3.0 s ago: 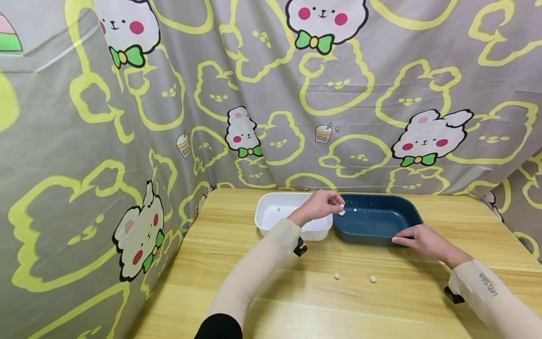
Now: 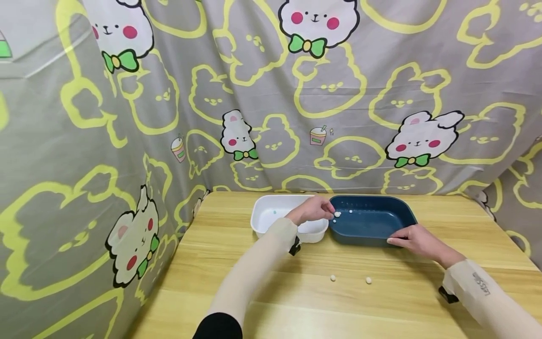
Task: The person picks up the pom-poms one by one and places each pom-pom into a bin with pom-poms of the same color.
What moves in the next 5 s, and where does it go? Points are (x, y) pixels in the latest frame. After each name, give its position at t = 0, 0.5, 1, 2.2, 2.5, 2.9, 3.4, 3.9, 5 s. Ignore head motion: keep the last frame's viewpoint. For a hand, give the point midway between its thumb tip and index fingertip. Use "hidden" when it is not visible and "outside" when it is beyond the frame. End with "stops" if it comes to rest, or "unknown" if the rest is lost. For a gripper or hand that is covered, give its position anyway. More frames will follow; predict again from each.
white pom-pom: (333, 278) (333, 278) (333, 278) (332, 278) (332, 279) (333, 278) (334, 273) (336, 266) (339, 247)
left hand: (336, 217) (337, 241) (334, 264) (334, 286) (334, 285) (334, 284) (336, 278) (338, 272) (343, 252)

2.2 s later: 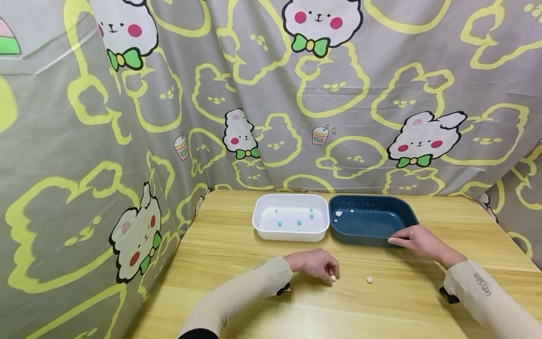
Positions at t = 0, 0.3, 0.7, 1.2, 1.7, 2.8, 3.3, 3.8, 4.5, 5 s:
white pom-pom: (333, 277) (333, 278) (334, 277) (335, 272) (337, 265) (341, 246) (341, 239) (341, 230) (343, 216) (343, 209)
left hand: (335, 285) (335, 284) (334, 283) (337, 277) (339, 271) (344, 251) (344, 243) (345, 235) (346, 220) (348, 213)

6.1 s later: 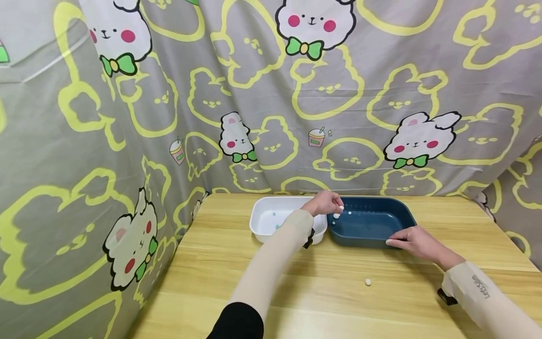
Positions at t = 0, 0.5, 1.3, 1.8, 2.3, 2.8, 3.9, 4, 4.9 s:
white pom-pom: (340, 208) (341, 208) (345, 227) stops
left hand: (344, 211) (344, 211) (345, 215) (351, 230) (355, 253) (361, 269) (371, 287) stops

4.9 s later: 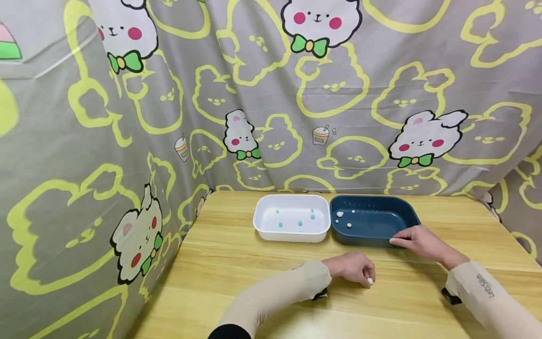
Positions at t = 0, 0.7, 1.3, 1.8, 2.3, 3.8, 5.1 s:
white pom-pom: (370, 281) (358, 275) (345, 260) (334, 242) (328, 227) (334, 207) (345, 202)
left hand: (373, 288) (362, 282) (349, 266) (338, 247) (332, 231) (339, 210) (349, 205)

